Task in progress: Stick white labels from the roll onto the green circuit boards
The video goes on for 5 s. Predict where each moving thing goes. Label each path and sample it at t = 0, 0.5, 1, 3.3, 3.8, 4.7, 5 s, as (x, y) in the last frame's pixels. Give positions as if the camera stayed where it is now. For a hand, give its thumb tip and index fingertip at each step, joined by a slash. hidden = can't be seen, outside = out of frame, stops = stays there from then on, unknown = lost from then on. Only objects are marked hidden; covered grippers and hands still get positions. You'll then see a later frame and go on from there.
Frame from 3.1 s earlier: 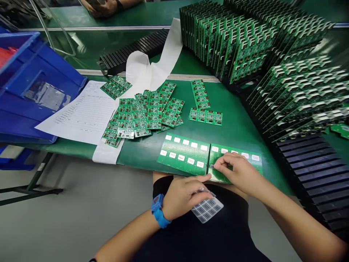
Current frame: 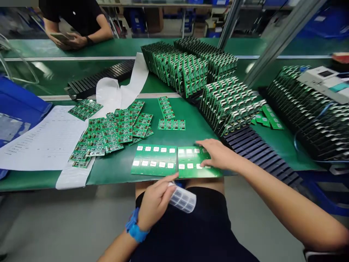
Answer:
strip of white labels: (183, 199) (148, 194) (163, 207) (89, 183) (90, 175) (157, 190) (165, 186)
large labeled green circuit panel: (198, 162) (271, 146) (248, 115) hidden hidden hidden hidden
large labeled green circuit panel: (155, 160) (155, 160) (166, 170) hidden hidden hidden hidden
short green circuit board: hidden hidden hidden hidden hidden (175, 149) (183, 148)
left hand: (172, 186)/(176, 192) (140, 182)/(140, 186) (162, 195)/(163, 197) (63, 170)/(81, 172) (71, 154)/(86, 151) (152, 172)/(161, 174) (162, 172)/(164, 180)
right hand: (202, 164)/(197, 146) (281, 139)/(294, 127) (253, 113)/(266, 106) (133, 145)/(136, 125) (115, 148)/(109, 137) (187, 151)/(184, 151) (196, 155)/(198, 152)

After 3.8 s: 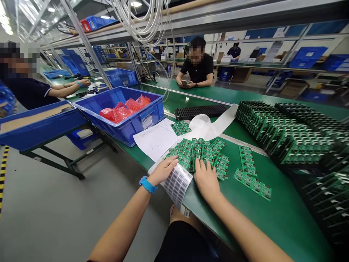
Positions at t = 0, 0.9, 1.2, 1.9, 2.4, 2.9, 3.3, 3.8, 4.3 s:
strip of white labels: (178, 183) (240, 259) (246, 261) (243, 258) outside outside outside outside outside
long green circuit board strip: hidden (255, 211) (250, 214) (257, 207) (266, 226) stops
short green circuit board: hidden (294, 239) (286, 235) (273, 233) (261, 240) (266, 248) stops
green four-unit circuit board: (252, 184) (252, 184) (252, 184) (252, 184) (268, 194) (286, 224) (281, 220) (277, 209) (273, 199)
left hand: (178, 160)/(181, 161) (237, 230)/(243, 240) (247, 239)/(241, 250) (253, 236)/(247, 240) (263, 261)/outside (252, 255)/(246, 259) (255, 259)/outside outside outside
right hand: (199, 172)/(196, 159) (295, 244)/(283, 237) (300, 258)/(297, 251) (281, 261)/(269, 243) (282, 212)/(277, 205) (303, 234)/(298, 226) (289, 231)/(284, 221) (286, 220)/(280, 210) (275, 217)/(271, 212)

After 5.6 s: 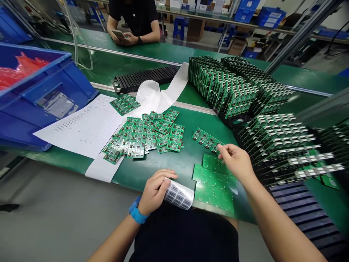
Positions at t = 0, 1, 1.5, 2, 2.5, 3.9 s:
strip of white labels: (179, 194) (171, 203) (163, 234) (157, 227) (158, 220) (155, 220)
long green circuit board strip: (208, 141) (217, 149) stops
short green circuit board: (176, 138) (175, 137) (168, 182) (160, 184) stops
wide green circuit panel: hidden hidden hidden (168, 127) (178, 119) (194, 124)
wide green circuit panel: hidden hidden (160, 144) (160, 144) (160, 144) (181, 141)
left hand: (169, 179)/(178, 179) (157, 188)/(167, 190) (159, 223)/(156, 223) (160, 204)/(159, 208) (158, 203)/(157, 207) (155, 203)/(156, 206)
right hand: (217, 145)/(216, 149) (174, 153)/(172, 143) (159, 164)/(147, 170) (171, 144)/(164, 137) (188, 106)/(177, 108) (183, 130)/(181, 133)

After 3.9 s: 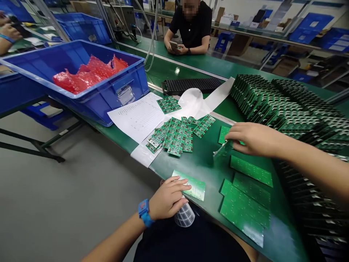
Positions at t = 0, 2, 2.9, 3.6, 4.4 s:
strip of white labels: (184, 215) (174, 212) (173, 200) (217, 225) (242, 248)
short green circuit board: (189, 185) (174, 180) (202, 184) (208, 190) (208, 190)
wide green circuit panel: (222, 151) hidden (216, 162) stops
left hand: (186, 200)/(185, 203) (173, 199)/(171, 203) (167, 186)/(166, 192) (211, 211)/(208, 211) (235, 232)/(236, 235)

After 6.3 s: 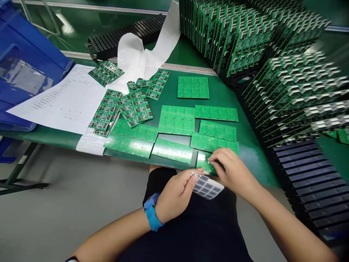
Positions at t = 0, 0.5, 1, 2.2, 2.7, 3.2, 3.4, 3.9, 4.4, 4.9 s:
strip of white labels: (207, 186) (211, 184) (211, 183) (219, 194) (216, 187) (219, 185) (218, 185) (218, 185) (215, 179) (219, 181)
small white label: hidden hidden hidden (231, 155) (221, 159) stops
left hand: (197, 177)/(206, 173) (202, 175)/(211, 172) (203, 176)/(208, 162) (211, 177)/(206, 181) (208, 174)/(207, 177) (209, 172)/(207, 174) (208, 171)/(205, 175) (210, 171)/(206, 175) (211, 172)/(206, 171) (212, 168)/(210, 172)
right hand: (215, 162)/(211, 164) (221, 171)/(215, 163) (214, 177)/(208, 172) (233, 155)/(233, 159) (226, 156)/(225, 161) (223, 171)/(222, 170) (236, 163)/(235, 168) (234, 159)/(235, 162) (225, 179)/(227, 184) (231, 180)/(228, 171)

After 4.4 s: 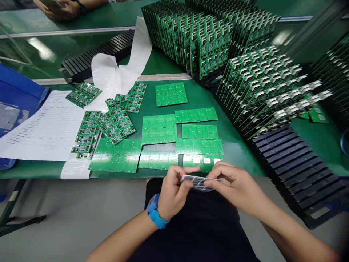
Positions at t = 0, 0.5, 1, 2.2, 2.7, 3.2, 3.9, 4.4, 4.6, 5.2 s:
strip of white labels: (198, 183) (203, 184) (207, 192) (207, 170) (201, 179) (205, 187) (202, 189) (201, 196) (201, 194) (194, 196)
small white label: hidden hidden hidden hidden hidden hidden (192, 165) (197, 148) (196, 147) hidden
left hand: (192, 177)/(189, 177) (195, 172)/(195, 176) (210, 177)/(208, 177) (211, 174)/(206, 161) (200, 170)/(199, 174) (198, 174)/(197, 179) (193, 168)/(191, 182) (202, 175)/(199, 177) (202, 174)/(199, 176) (179, 183)/(188, 185)
right hand: (207, 181)/(210, 185) (212, 181)/(209, 173) (220, 140)/(222, 146) unknown

